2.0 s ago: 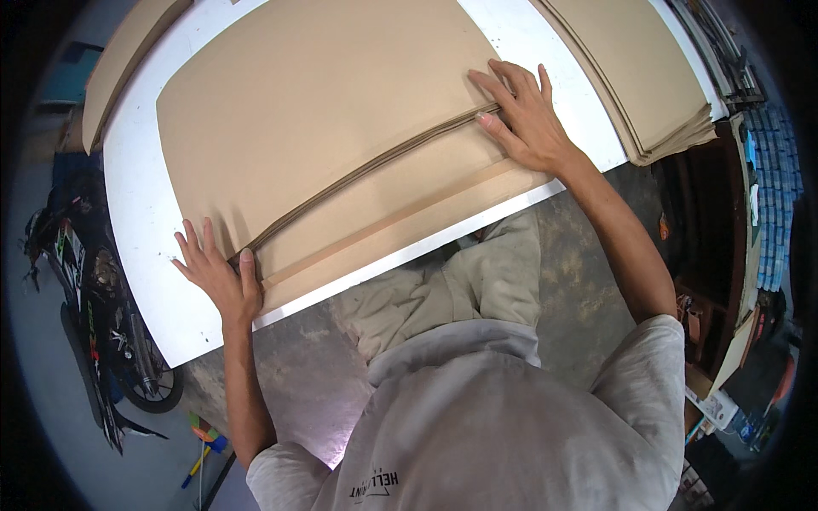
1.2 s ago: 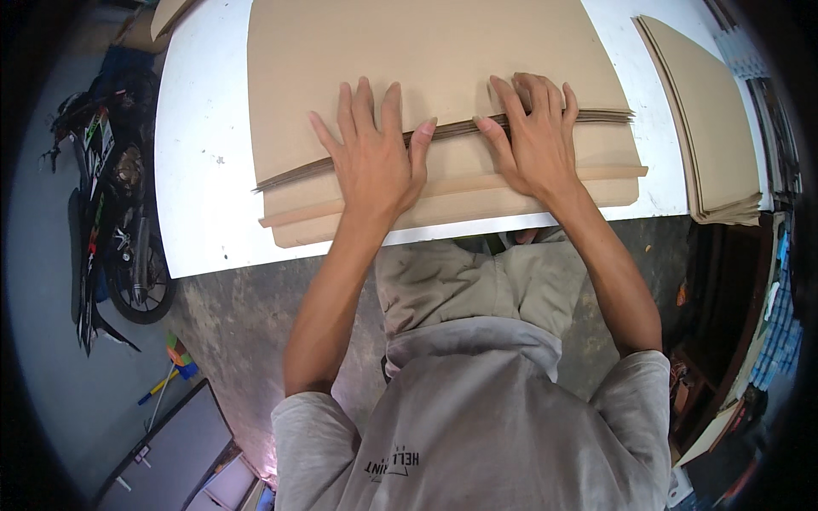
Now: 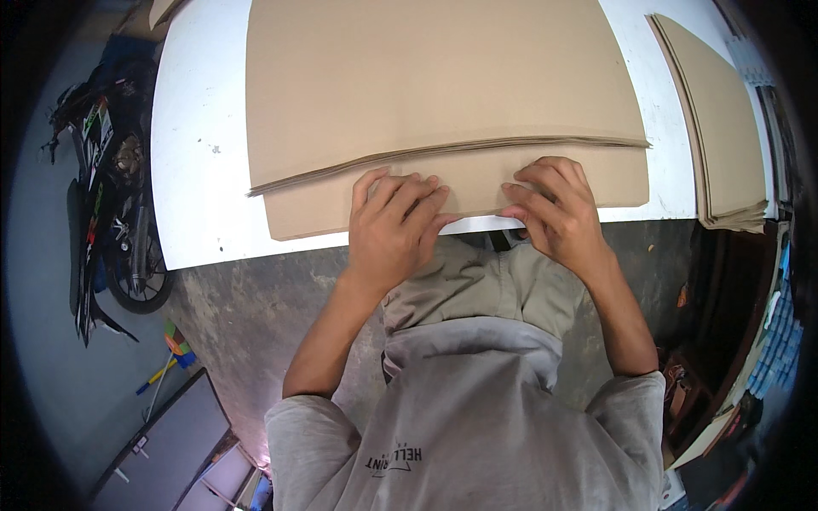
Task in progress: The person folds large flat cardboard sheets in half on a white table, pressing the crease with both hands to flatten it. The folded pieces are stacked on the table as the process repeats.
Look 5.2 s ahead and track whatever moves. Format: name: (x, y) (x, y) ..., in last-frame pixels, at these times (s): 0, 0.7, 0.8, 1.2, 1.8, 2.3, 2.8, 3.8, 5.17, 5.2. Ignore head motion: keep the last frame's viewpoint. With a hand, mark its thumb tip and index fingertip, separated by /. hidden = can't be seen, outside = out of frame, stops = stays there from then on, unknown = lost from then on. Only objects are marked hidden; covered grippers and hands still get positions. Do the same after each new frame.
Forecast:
left hand: (446, 218)/(442, 193) (448, 219)/(444, 193) (449, 220)/(445, 194) (456, 219)/(448, 199) (451, 219)/(451, 198) (449, 195)/(436, 156) (434, 145)/(407, 90) (330, 228)/(328, 217) (346, 206)/(330, 188) (357, 212)/(347, 195)
right hand: (512, 214)/(511, 188) (517, 216)/(510, 188) (518, 218)/(508, 188) (507, 218)/(507, 192) (503, 218)/(505, 197) (498, 198)/(500, 182) (465, 129)/(472, 77) (470, 137)/(486, 97) (380, 207)/(395, 198) (386, 211)/(395, 203)

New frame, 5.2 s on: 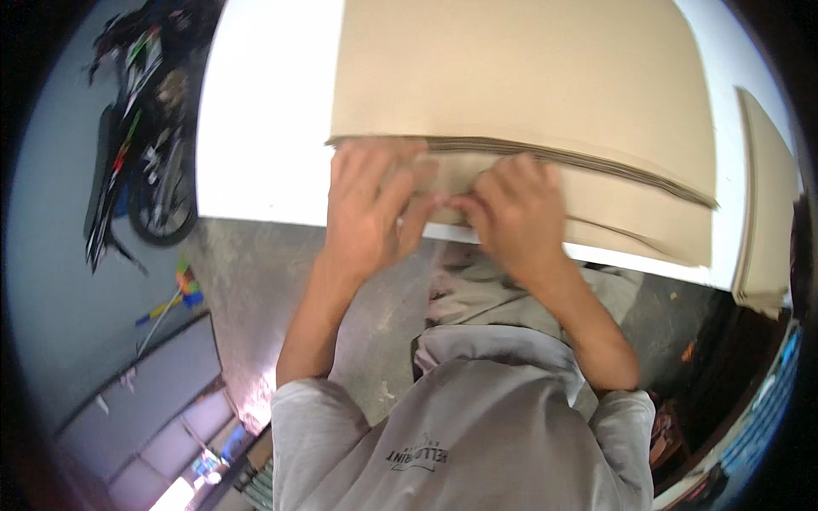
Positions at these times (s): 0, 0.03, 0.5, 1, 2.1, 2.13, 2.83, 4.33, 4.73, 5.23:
bundle of folded brown cardboard sheets: (518, 70) (518, 70) (518, 70) (518, 70) (543, 58) (544, 60) (624, 82) (580, 65) (551, 66) (525, 65)
left hand: (431, 195)/(422, 172) (442, 203)/(438, 184) (559, 234)/(558, 217) (634, 222)/(651, 149) (557, 157)/(541, 101) (553, 156)/(538, 100) (629, 230)/(643, 212) (584, 157)/(579, 97) (589, 175)/(586, 131) (493, 133)/(471, 80)
right hand: (464, 204)/(483, 199) (469, 209)/(483, 204) (649, 249)/(659, 244) (660, 214)/(696, 180) (607, 157)/(638, 117) (605, 157)/(638, 118) (688, 239)/(691, 238) (677, 162)/(699, 137) (591, 137)/(616, 97) (510, 125)/(528, 72)

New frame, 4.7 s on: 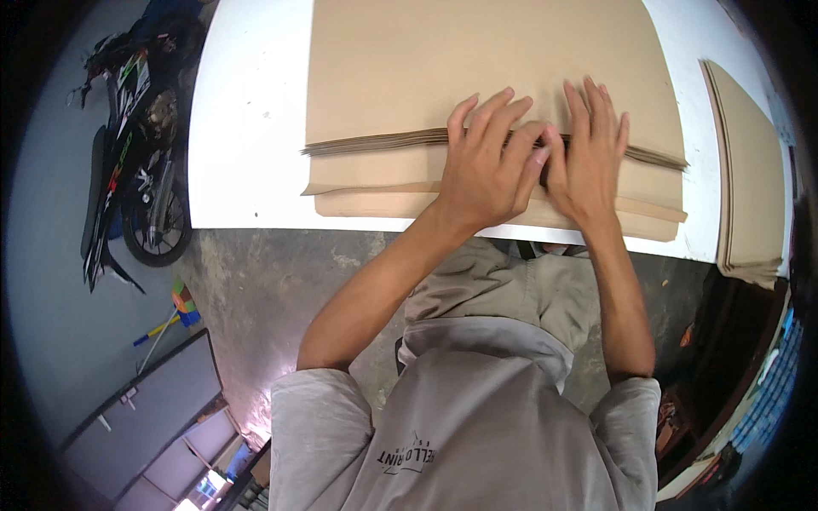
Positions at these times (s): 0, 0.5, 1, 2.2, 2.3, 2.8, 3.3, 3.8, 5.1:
bundle of folded brown cardboard sheets: (492, 61) (477, 63) (466, 59) (490, 58) (495, 51) (514, 81) (558, 92) (724, 152) (740, 166)
thin batch of brown cardboard sheets: hidden hidden hidden hidden hidden hidden hidden (554, 94) (515, 93)
left hand: (543, 159)/(536, 118) (447, 130)/(424, 85) (403, 124)/(368, 83) (357, 127)/(337, 95) (382, 140)/(363, 98) (437, 205)/(427, 196) (525, 240)/(531, 234) (472, 239)/(475, 213) (333, 215)/(321, 175)
right hand: (544, 124)/(566, 83) (462, 121)/(475, 71) (427, 122)/(443, 75) (613, 135)/(639, 101) (606, 138)/(627, 104) (573, 215)/(592, 216) (619, 190)/(622, 187) (759, 231)/(754, 229) (646, 238)/(656, 216)

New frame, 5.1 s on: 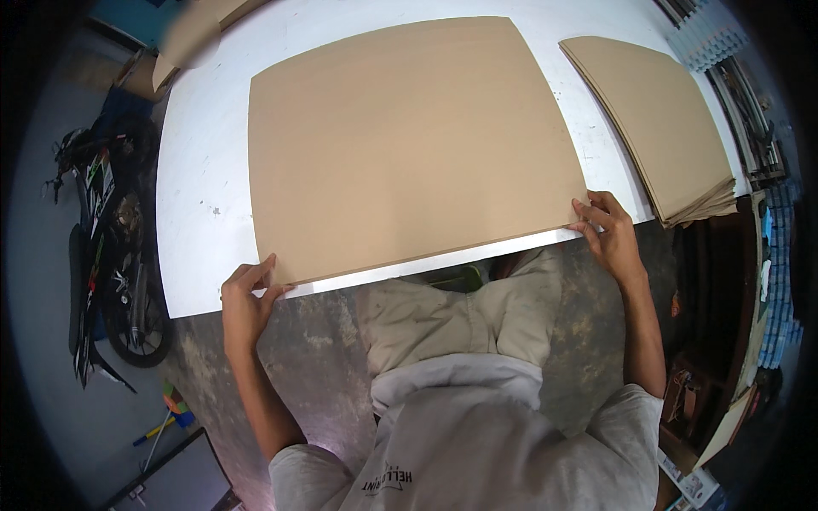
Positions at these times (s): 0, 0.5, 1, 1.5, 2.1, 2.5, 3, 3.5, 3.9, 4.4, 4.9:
thin batch of brown cardboard sheets: (409, 147) (406, 143) (404, 147) (406, 158) (402, 162) (403, 142) (413, 154) (393, 170) (397, 173) (401, 159) (397, 142)
left hand: (285, 290)/(269, 257) (423, 261)/(417, 241) (423, 259)/(419, 246) (422, 257)/(421, 251) (422, 243)/(397, 170) (429, 238)/(417, 189) (318, 280)/(316, 268) (326, 279)/(321, 277) (332, 256)/(312, 220) (393, 208)/(354, 167) (340, 220)/(302, 185)
right hand: (572, 229)/(575, 205) (466, 254)/(459, 236) (472, 250)/(463, 235) (467, 250)/(465, 239) (468, 234)/(440, 190) (456, 230)/(436, 195) (558, 236)/(556, 220) (573, 232)/(565, 224) (561, 214)/(558, 180) (458, 199)/(466, 145) (513, 180)/(518, 132)

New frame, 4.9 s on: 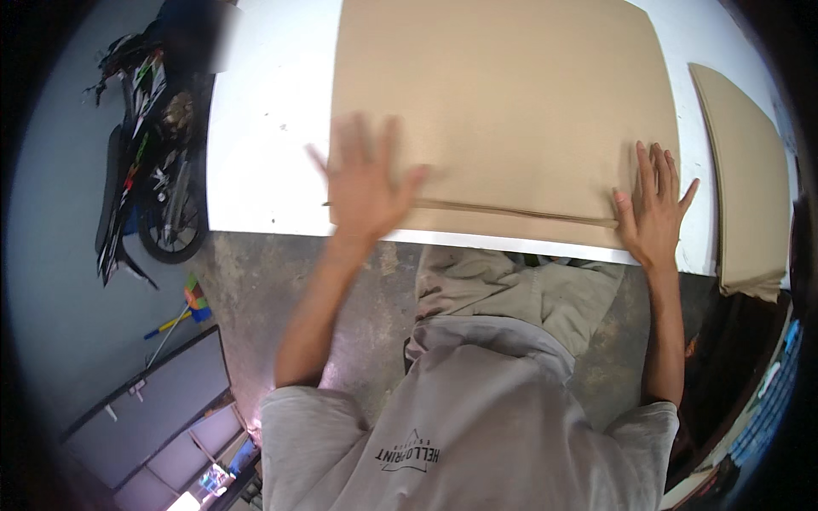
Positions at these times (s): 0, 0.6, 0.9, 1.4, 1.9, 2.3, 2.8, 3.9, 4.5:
thin batch of brown cardboard sheets: (505, 100) (543, 101) (561, 100) (512, 90) (515, 92) (533, 101) (550, 97) (484, 96) (567, 107)
left hand: (425, 165)/(390, 117) (401, 139)/(383, 95) (507, 136)/(483, 93) (378, 123)/(343, 105) (384, 130)/(354, 98) (415, 130)/(385, 91) (549, 152)/(518, 104) (380, 132)/(351, 94) (475, 255)/(476, 257)
right hand: (612, 184)/(632, 139) (572, 161)/(597, 124) (543, 147)/(568, 108) (527, 133)/(556, 101) (430, 143)/(453, 94) (595, 151)/(624, 119) (631, 148)/(658, 124) (604, 145)/(627, 115) (549, 253)/(544, 249)

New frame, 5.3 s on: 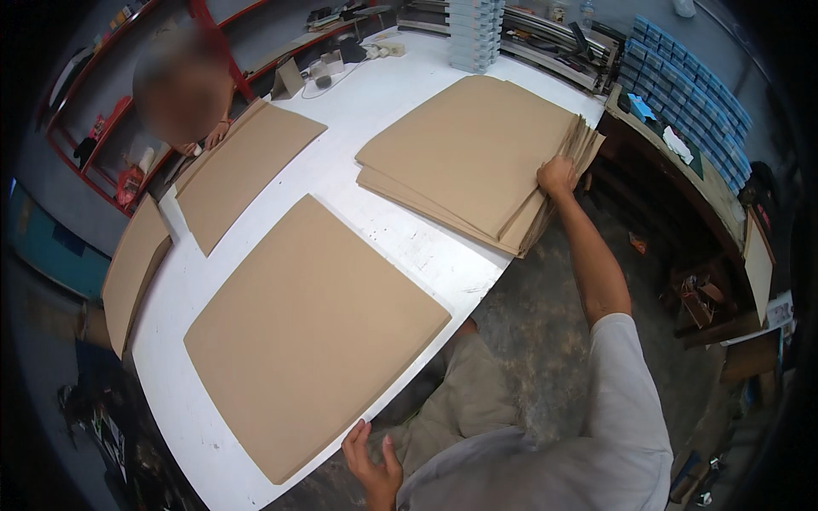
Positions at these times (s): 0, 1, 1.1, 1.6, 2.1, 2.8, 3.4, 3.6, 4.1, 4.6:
thick pile of folded cardboard sheets: (473, 179) (479, 163) (480, 162) (485, 154) (470, 170) stops
stack of flat brown cardboard sheets: (313, 330) (313, 330) (313, 330) (313, 330) (313, 330) (312, 340) (308, 347) (306, 344) (318, 337) (336, 335)
left hand: (387, 440)/(369, 426) (410, 426)/(396, 410) (412, 425)/(400, 408) (406, 433)/(392, 417) (294, 470)/(262, 453) (293, 477)/(268, 462) (301, 477)/(271, 459) (316, 447)/(289, 429) (242, 271)/(230, 272) (233, 267)/(229, 280)
right hand: (544, 165)/(554, 161) (448, 212)/(463, 175) (424, 227)/(429, 188) (432, 179)/(443, 156) (439, 301)/(427, 260) (451, 321)/(443, 300) (433, 348)/(418, 327) (405, 391)/(387, 372) (372, 429)/(356, 418) (364, 429)/(352, 423)

